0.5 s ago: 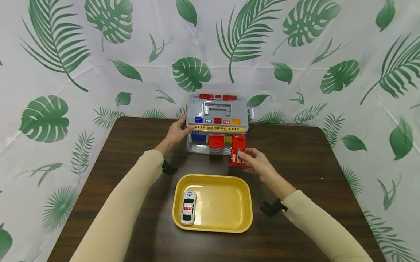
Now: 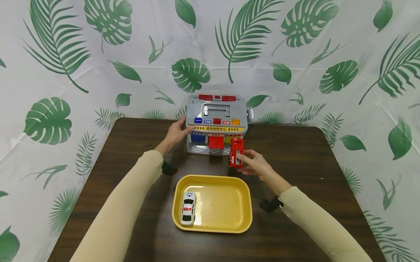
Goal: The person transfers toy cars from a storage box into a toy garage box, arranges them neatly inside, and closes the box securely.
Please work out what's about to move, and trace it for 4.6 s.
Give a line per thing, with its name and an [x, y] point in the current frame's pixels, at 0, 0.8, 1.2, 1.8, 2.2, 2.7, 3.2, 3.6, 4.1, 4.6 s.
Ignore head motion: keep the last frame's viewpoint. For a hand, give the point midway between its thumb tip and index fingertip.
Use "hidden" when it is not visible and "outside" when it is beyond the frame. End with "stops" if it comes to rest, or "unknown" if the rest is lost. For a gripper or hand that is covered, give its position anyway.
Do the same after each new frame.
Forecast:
red toy fire truck: [236, 153] [228, 154] [225, 154] [222, 156] [223, 156] [222, 155] [221, 154] [220, 153] stops
right hand: [241, 153] [232, 155] [231, 155] [230, 153] [231, 154] [229, 152] [229, 151] [227, 150] stops

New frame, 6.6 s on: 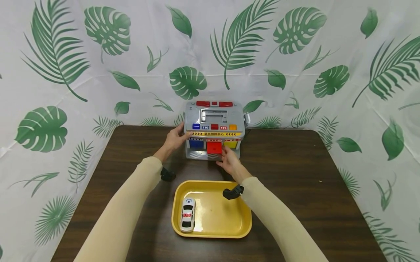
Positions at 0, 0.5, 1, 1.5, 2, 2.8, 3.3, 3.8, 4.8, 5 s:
right hand: [225, 145] [223, 144] [221, 146] [220, 148] [222, 150] [220, 153] [219, 149] [218, 149] [231, 146] [230, 146]

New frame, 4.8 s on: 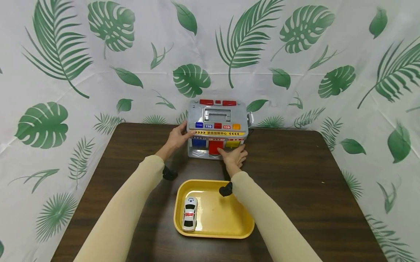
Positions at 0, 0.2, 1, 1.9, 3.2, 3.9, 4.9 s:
right hand: [234, 145] [233, 145] [232, 144] [233, 144] [234, 145] [242, 139] [202, 131]

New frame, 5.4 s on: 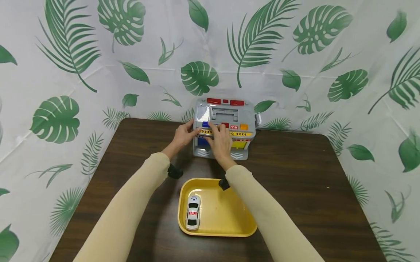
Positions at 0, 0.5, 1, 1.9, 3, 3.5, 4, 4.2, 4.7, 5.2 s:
white toy police car: [193, 213] [193, 213] [193, 213] [193, 213] [193, 213] [193, 210] [192, 210] [191, 210] [190, 212] [199, 197]
right hand: [209, 129] [209, 129] [209, 128] [216, 144] [200, 206] [198, 208] [196, 213] [195, 214] [194, 216] [204, 201]

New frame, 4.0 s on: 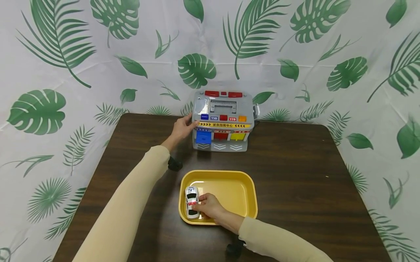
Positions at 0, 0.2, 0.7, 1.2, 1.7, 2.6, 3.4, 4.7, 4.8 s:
white toy police car: [192, 202] [191, 203] [190, 204] [198, 190] [222, 153] [217, 149] [210, 148] [207, 148] [206, 148]
right hand: [196, 205] [195, 206] [194, 208] [204, 194] [225, 158] [221, 153] [214, 148] stops

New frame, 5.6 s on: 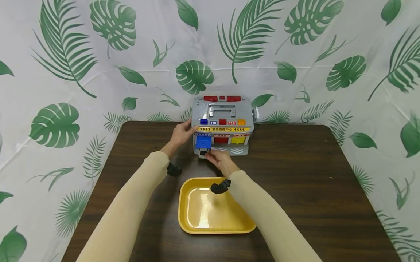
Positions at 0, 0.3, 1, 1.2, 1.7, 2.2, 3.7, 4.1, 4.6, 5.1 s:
right hand: [211, 150] [209, 152] [206, 154] [205, 154] [203, 155] [204, 156] [208, 151] [208, 151] [210, 150] [210, 148]

